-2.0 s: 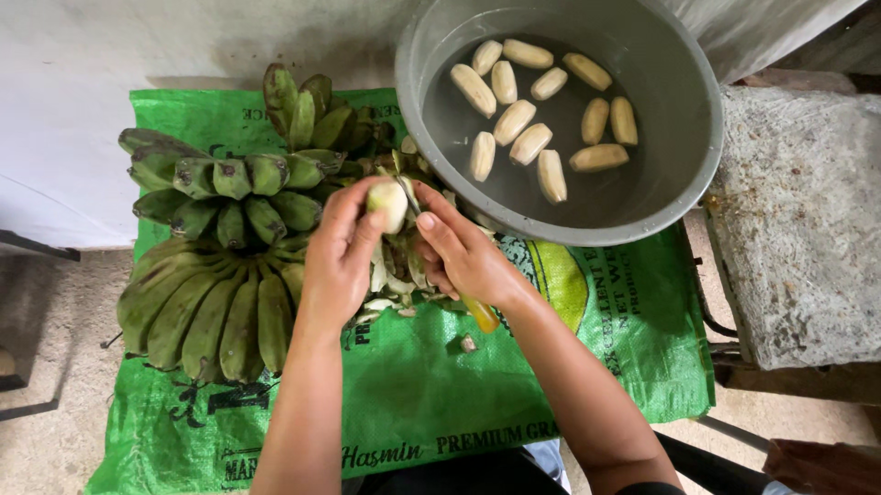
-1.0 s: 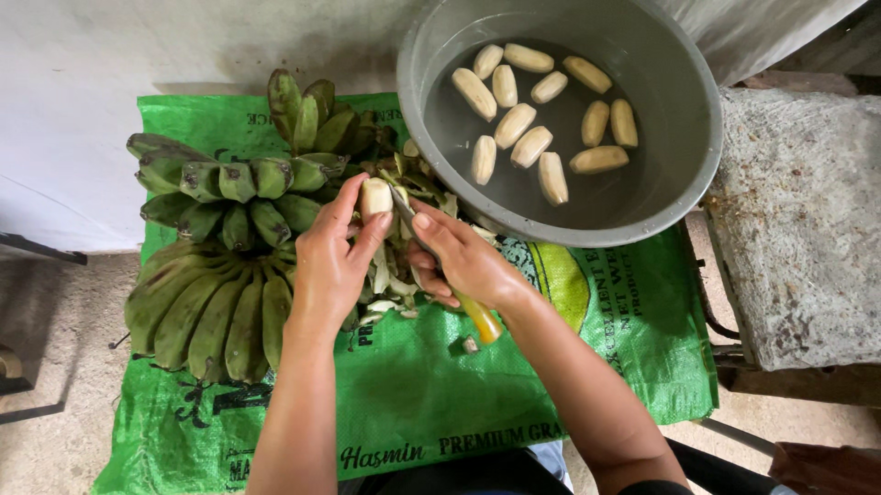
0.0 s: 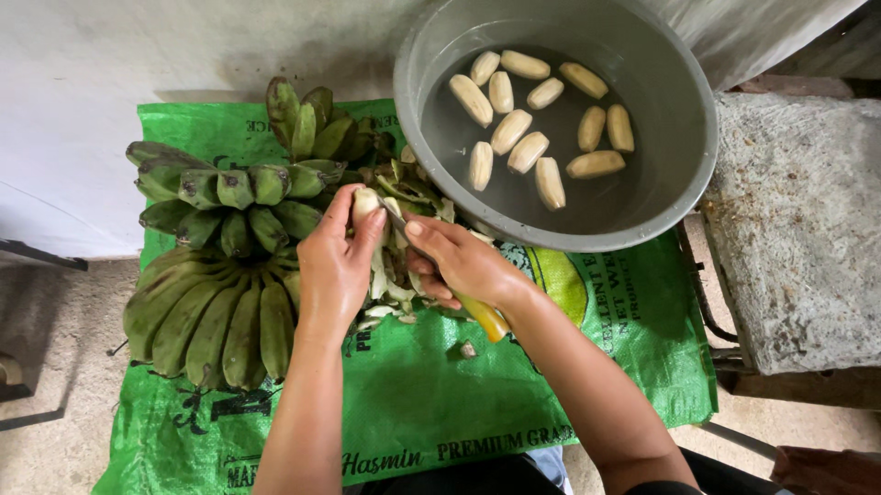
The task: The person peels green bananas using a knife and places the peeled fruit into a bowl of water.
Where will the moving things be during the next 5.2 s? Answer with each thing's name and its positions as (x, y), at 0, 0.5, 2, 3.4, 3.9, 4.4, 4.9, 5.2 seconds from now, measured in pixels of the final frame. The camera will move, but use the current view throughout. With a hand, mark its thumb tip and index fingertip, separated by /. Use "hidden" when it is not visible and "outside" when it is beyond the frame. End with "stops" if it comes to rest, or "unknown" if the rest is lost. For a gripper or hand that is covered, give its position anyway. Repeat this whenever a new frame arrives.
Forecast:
knife with yellow handle: (443, 269) (431, 259) (398, 286) (394, 273) (405, 279) (424, 288) (417, 289) (417, 286)
pale peeled banana: (366, 210) (357, 206) (347, 214) (348, 211) (337, 210) (352, 216) stops
left hand: (380, 214)/(364, 189) (349, 196)/(350, 179) (352, 227)/(324, 199) (342, 220)/(323, 190) (330, 209)/(313, 182) (341, 212)/(329, 181) (355, 217)/(339, 179) (360, 220)/(338, 185)
right hand: (412, 225)/(395, 243) (408, 201)/(407, 234) (372, 252)/(384, 207) (371, 253)/(391, 190) (378, 257)/(379, 213) (405, 245)/(392, 222) (390, 258)/(392, 224) (395, 256)/(402, 230)

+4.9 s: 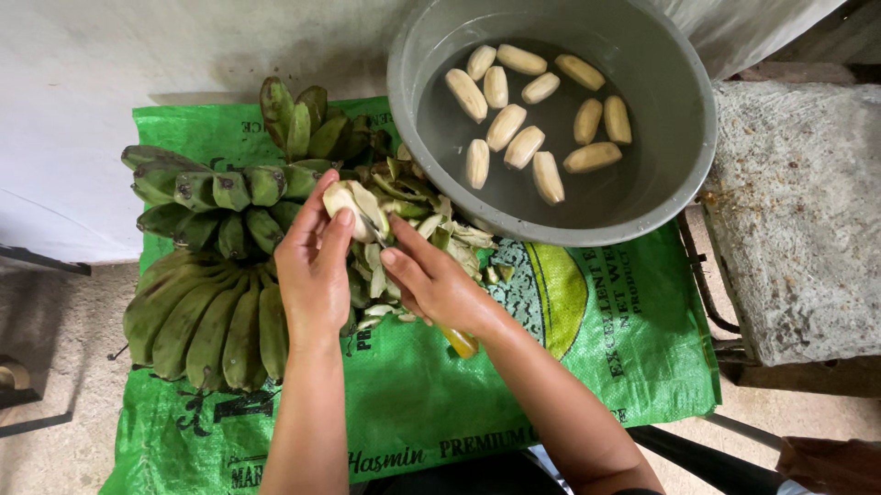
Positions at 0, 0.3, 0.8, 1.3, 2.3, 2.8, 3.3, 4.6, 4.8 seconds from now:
knife with yellow handle: (413, 285) (413, 282) (415, 281) (447, 280) (434, 278) (442, 287) (438, 288) (447, 261) (451, 270)
pale peeled banana: (348, 212) (344, 213) (344, 216) (361, 231) (374, 213) (368, 231) (368, 220) (325, 198) (320, 196)
left hand: (347, 214)/(331, 176) (353, 217)/(330, 182) (343, 213)/(333, 186) (359, 219)/(356, 186) (383, 222)/(364, 185) (365, 229)/(364, 199) (382, 226)/(366, 204) (319, 204)/(327, 176) (294, 193)/(303, 164)
right hand: (384, 255)/(387, 220) (389, 253)/(397, 226) (381, 248)/(390, 237) (408, 247)/(407, 266) (402, 229)/(392, 237) (402, 240)/(416, 263) (402, 238)/(401, 254) (406, 214)/(423, 248) (402, 223)/(411, 244)

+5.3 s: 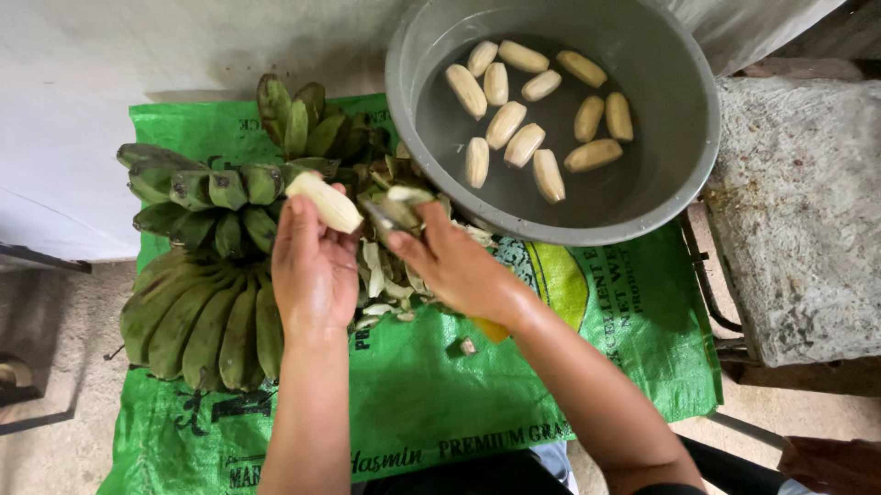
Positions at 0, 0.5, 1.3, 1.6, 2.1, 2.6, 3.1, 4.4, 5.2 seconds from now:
knife with yellow handle: (429, 268) (400, 250) (420, 248) (416, 248) (417, 258) (445, 268) (445, 272) (429, 262) (425, 258)
pale peeled banana: (325, 202) (322, 193) (372, 224) (374, 239) (368, 230) (361, 232) (368, 242) (372, 233) (373, 226)
left hand: (300, 201)/(317, 178) (310, 208)/(300, 174) (348, 214)/(368, 197) (353, 229)/(380, 213) (359, 231)/(368, 199) (352, 230)/(360, 199) (351, 229)/(378, 211) (373, 242)/(375, 205) (379, 241)/(366, 200)
right hand: (392, 234)/(408, 215) (371, 237)/(383, 185) (402, 257)/(398, 194) (397, 258)/(390, 199) (395, 266)/(397, 198) (420, 254)/(423, 209) (415, 246)/(406, 216) (410, 264)/(404, 218) (402, 264)/(410, 201)

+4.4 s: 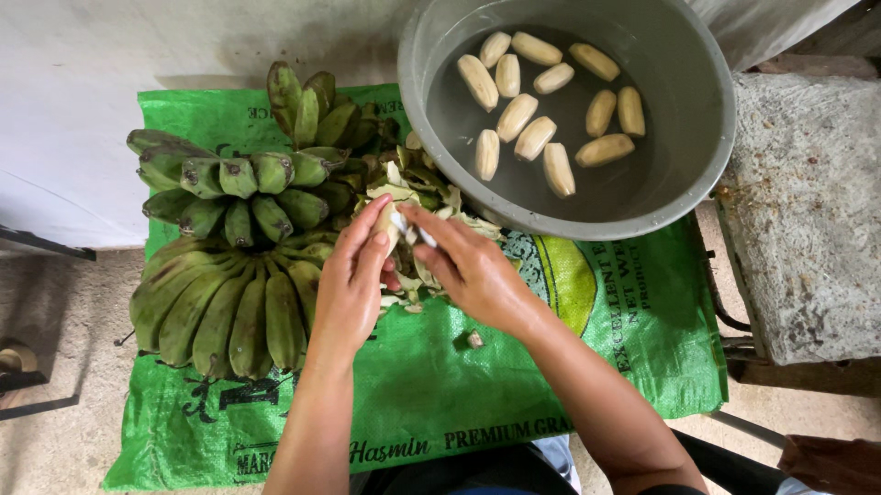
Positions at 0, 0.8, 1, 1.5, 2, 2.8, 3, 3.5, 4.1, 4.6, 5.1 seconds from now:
knife with yellow handle: (440, 256) (437, 252) (445, 243) (454, 264) (455, 266) (465, 267) (467, 265) (450, 221) (426, 229) (444, 211) (422, 192)
pale peeled banana: (385, 226) (387, 219) (392, 231) (369, 167) (529, 158) stops
small bunch of green bananas: (315, 110) (315, 110) (315, 110) (315, 110) (315, 110) (324, 110) (310, 99) (293, 126) (324, 211) (300, 215) (322, 226)
single green banana: hidden hidden hidden hidden hidden hidden hidden hidden hidden (279, 158) (324, 166)
single green banana: hidden hidden hidden hidden hidden hidden hidden hidden (364, 186) (345, 173) (382, 205)
left hand: (386, 235)/(388, 199) (391, 234)/(379, 193) (406, 245)/(390, 203) (375, 181)/(354, 139) (491, 107)/(493, 109) (332, 121)/(297, 97) (293, 88)/(271, 72) (300, 81)/(244, 60) (338, 213)/(293, 173) (299, 231)/(273, 191) (325, 244)/(290, 211)
right hand: (422, 258)/(416, 212) (415, 258)/(423, 195) (421, 239)/(421, 193) (431, 256)/(426, 221) (442, 278)/(436, 236) (454, 274)/(458, 268) (460, 271)/(472, 274) (409, 215)/(395, 211) (392, 219)/(383, 215) (406, 203)/(403, 177) (368, 237)/(374, 173)

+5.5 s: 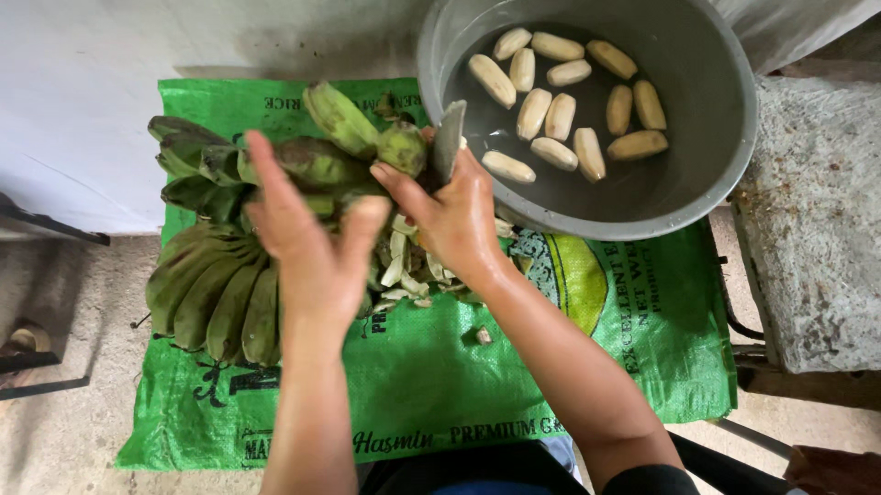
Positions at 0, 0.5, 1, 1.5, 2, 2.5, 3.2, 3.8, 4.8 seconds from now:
knife with yellow handle: (446, 168) (416, 185) (442, 192) (451, 201) (461, 183) (455, 236) (475, 217) (484, 230) (493, 335)
small bunch of green bananas: (328, 168) (310, 182) (297, 176) (295, 159) (248, 95) (303, 61) (360, 116) stops
single green banana: (341, 118) (313, 130) (311, 123) (308, 103) (366, 132) (367, 224) (372, 188) (237, 154) (334, 195)
single green banana: (401, 148) (363, 169) (387, 170) (405, 167) (408, 170) (410, 233) (430, 207) (443, 204) (337, 220)
left hand: (358, 196)/(252, 143) (314, 166)/(261, 133) (276, 150)/(212, 110) (264, 116)/(217, 82) (198, 54)/(159, 24) (288, 35)/outside (373, 132)/(355, 135) (242, 128)/(182, 114) (360, 220)/(321, 175)
right hand: (381, 172)/(406, 155) (349, 191)/(382, 165) (388, 184)/(393, 174) (419, 172)/(410, 160) (409, 175)/(413, 185) (406, 243)/(423, 255) (432, 211)/(431, 217) (460, 202)/(442, 190) (484, 350)/(502, 335)

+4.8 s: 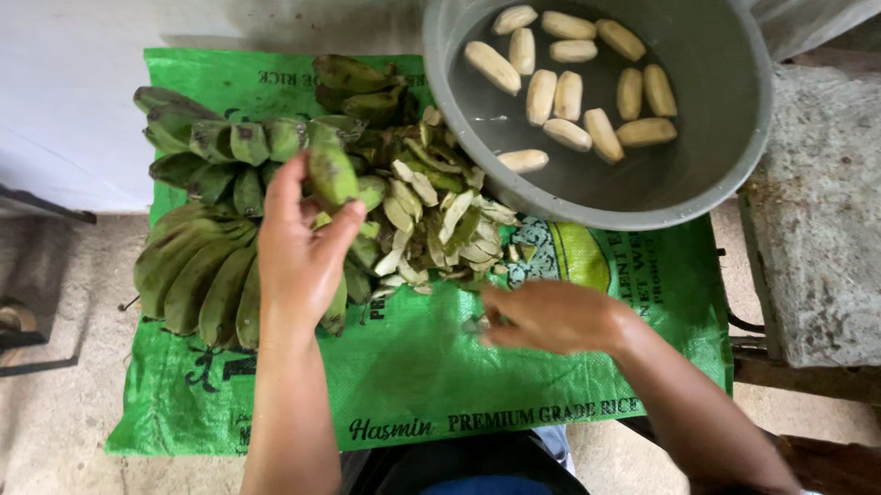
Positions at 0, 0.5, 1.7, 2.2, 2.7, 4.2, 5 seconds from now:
knife with yellow handle: (496, 323) (495, 265) (416, 218) (417, 198) (414, 210) (415, 225) (413, 231)
single green banana: (332, 173) (379, 184) (398, 197) (396, 207) (396, 221) (388, 196) (387, 199)
left hand: (360, 202)/(317, 151) (395, 193)/(372, 140) (395, 234)/(393, 173) (416, 231)/(403, 175) (422, 248)/(399, 203) (388, 241)/(373, 178) (384, 237)/(378, 178)
right hand: (486, 339)/(504, 324) (492, 272)/(505, 263) (409, 244)/(421, 164) (416, 218)/(427, 162) (413, 225)/(425, 184) (407, 247)/(414, 177) (406, 257)/(414, 180)

